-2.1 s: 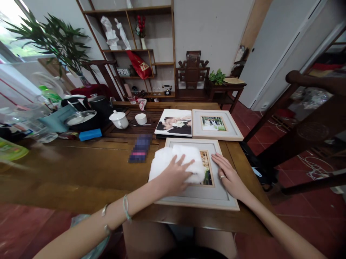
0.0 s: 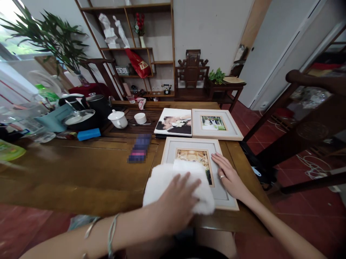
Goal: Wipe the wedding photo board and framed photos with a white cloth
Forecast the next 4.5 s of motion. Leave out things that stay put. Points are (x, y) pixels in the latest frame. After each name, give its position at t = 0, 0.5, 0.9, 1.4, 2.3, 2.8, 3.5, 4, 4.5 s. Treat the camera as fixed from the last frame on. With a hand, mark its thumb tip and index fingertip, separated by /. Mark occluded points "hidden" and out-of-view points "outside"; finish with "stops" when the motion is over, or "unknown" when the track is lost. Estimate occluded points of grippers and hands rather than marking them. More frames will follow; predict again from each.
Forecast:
white folded cloth: (178, 189) (172, 159) (176, 161) (182, 165) (191, 193) (189, 145) (167, 157) (175, 159) (178, 165)
left hand: (195, 214)/(198, 202) (182, 172)/(184, 168) (187, 179)/(189, 173) (194, 180)/(195, 176) (204, 218)/(209, 210) (193, 155)/(201, 155) (173, 173)/(178, 171) (184, 174)/(187, 169) (189, 188)/(193, 180)

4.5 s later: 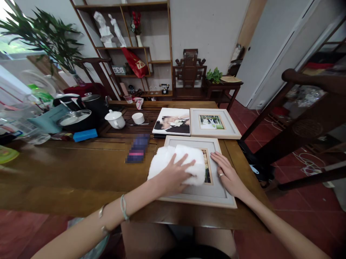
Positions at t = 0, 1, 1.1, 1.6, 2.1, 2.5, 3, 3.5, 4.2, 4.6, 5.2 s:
white folded cloth: (177, 165) (176, 161) (175, 180) (174, 154) (182, 170) (182, 169) (186, 157) (196, 193) (172, 156) (163, 196) (174, 145)
left hand: (188, 187)/(192, 180) (190, 179)/(190, 172) (192, 201)/(192, 191) (186, 170)/(186, 164) (198, 188)/(197, 179) (193, 187)/(195, 180) (201, 173)/(201, 168) (214, 221)/(212, 209) (184, 172)/(184, 167) (187, 212)/(185, 207) (182, 157)/(183, 154)

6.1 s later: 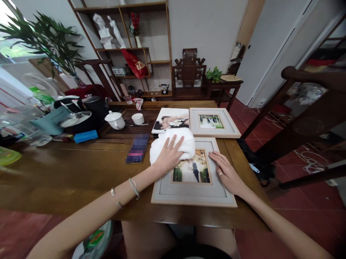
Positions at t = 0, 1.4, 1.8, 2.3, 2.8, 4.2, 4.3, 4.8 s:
white folded cloth: (172, 147) (195, 143) (167, 146) (168, 195) (174, 147) (178, 195) (178, 199) (174, 146)
left hand: (179, 159)/(181, 155) (197, 154)/(206, 155) (173, 156)/(180, 158) (178, 221)/(185, 211) (179, 159)/(184, 155) (187, 217)/(195, 204) (187, 226)/(194, 210) (180, 160)/(183, 155)

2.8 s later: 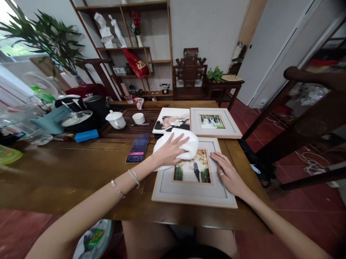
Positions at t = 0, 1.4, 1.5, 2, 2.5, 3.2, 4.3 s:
white folded cloth: (175, 147) (179, 196) (179, 199) (175, 146) (182, 195) (178, 148) (190, 168)
left hand: (180, 160)/(185, 155) (188, 218)/(196, 205) (188, 227)/(195, 211) (180, 160)/(184, 155) (194, 217)/(199, 205) (188, 161)/(190, 159) (206, 184)/(206, 178)

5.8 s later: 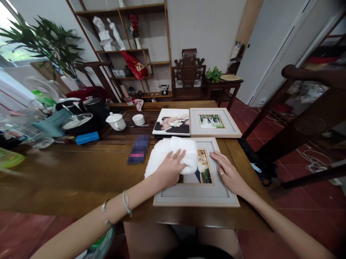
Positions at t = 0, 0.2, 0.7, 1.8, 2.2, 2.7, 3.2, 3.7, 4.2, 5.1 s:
white folded cloth: (171, 158) (178, 193) (176, 152) (161, 150) (169, 197) (172, 153) (177, 168) (173, 163) (177, 158) (190, 145)
left hand: (176, 173)/(183, 167) (187, 218)/(194, 205) (180, 166)/(185, 161) (167, 161)/(172, 161) (179, 228)/(185, 216) (178, 163)/(183, 157) (185, 188)/(190, 179) (180, 177)/(185, 173) (184, 172)/(189, 166) (201, 161)/(202, 154)

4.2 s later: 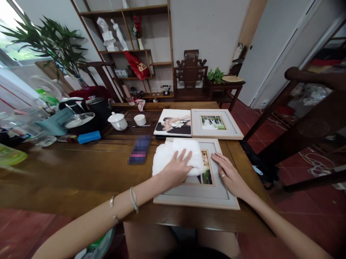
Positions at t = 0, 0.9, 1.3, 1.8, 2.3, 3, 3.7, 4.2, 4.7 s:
white folded cloth: (178, 159) (192, 146) (195, 178) (185, 179) (194, 147) (171, 192) (176, 149) (189, 199) (178, 151)
left hand: (185, 174)/(190, 168) (202, 163)/(204, 156) (214, 196)/(213, 188) (199, 200)/(202, 198) (199, 158)/(205, 159) (180, 216)/(188, 207) (186, 163)/(187, 157) (201, 224)/(205, 213) (184, 163)/(187, 162)

